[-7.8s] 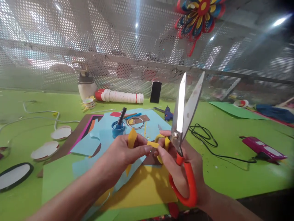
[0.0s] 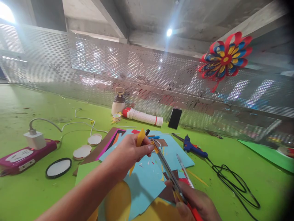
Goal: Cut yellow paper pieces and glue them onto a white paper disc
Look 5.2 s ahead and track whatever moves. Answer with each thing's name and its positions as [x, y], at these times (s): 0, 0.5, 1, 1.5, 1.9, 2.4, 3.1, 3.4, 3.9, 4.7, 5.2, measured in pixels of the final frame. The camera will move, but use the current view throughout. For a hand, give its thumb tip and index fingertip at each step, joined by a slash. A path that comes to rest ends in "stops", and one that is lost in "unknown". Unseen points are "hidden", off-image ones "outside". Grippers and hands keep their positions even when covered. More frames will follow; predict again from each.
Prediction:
red and yellow handled scissors: hidden hidden [186, 176] [200, 169] [194, 161] [183, 163] [182, 167] [181, 168] [182, 167] [181, 170] [182, 171]
yellow paper strip: [141, 138] [140, 139] [143, 141] [156, 157] [155, 156] [156, 157] [157, 158] [157, 161] stops
left hand: [159, 146]/[151, 151] [158, 147]/[151, 152] [162, 148]/[156, 153] [181, 171]/[172, 174] [168, 171]/[170, 167] [167, 172]/[165, 177] [165, 168]/[166, 175] [169, 178]/[166, 179] [172, 174]/[165, 175] [174, 177]/[167, 178] [173, 176]/[167, 178]

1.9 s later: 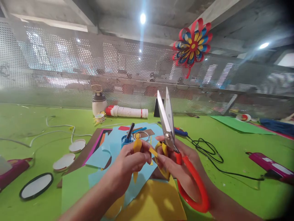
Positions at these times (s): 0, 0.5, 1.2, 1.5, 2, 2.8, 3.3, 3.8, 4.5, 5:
red and yellow handled scissors: [170, 141] [162, 146] [163, 149] [162, 150] [163, 149] [164, 152] [164, 153] [163, 152] [164, 149] [164, 149]
left hand: [150, 155]/[152, 152] [151, 157]/[150, 161] [149, 153]/[151, 159] [153, 161]/[150, 163] [155, 157]/[150, 160] [157, 159]/[152, 162] [156, 158]/[152, 162] [157, 158]/[151, 162] [153, 160]/[152, 163] [151, 160]/[153, 160]
right hand: [160, 155]/[157, 141] [157, 161]/[149, 151] [158, 162]/[154, 157] [158, 164]/[149, 153] [160, 163]/[155, 156] [159, 164]/[154, 157] [157, 163]/[153, 157] [160, 165]/[156, 159] [162, 163]/[157, 156] [161, 162]/[156, 155]

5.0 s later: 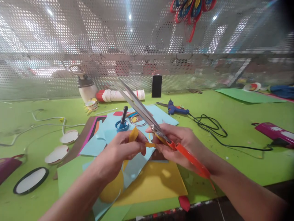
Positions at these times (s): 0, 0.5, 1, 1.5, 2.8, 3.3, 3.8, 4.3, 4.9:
red and yellow handled scissors: [160, 133] [162, 135] [162, 135] [161, 135] [153, 152] [152, 152] stops
yellow paper strip: [133, 136] [134, 137] [134, 138] [134, 137] [100, 124] [108, 126] [109, 126] [111, 125] [112, 125]
left hand: [144, 147]/[147, 146] [149, 149]/[148, 150] [151, 149]/[147, 148] [151, 148]/[148, 149] [123, 117]/[121, 129] [128, 121]/[128, 131] [129, 121]/[129, 130] [131, 121]/[131, 130] [131, 123]/[132, 132]
right hand: [157, 147]/[150, 141] [157, 148]/[149, 141] [157, 149]/[149, 140] [158, 149]/[149, 141] [157, 155]/[143, 162] unknown

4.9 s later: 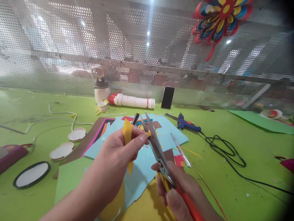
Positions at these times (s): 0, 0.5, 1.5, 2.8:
right hand: [167, 187]/[151, 178] [167, 187]/[152, 182] [165, 184]/[150, 177] [159, 195]/[146, 172]

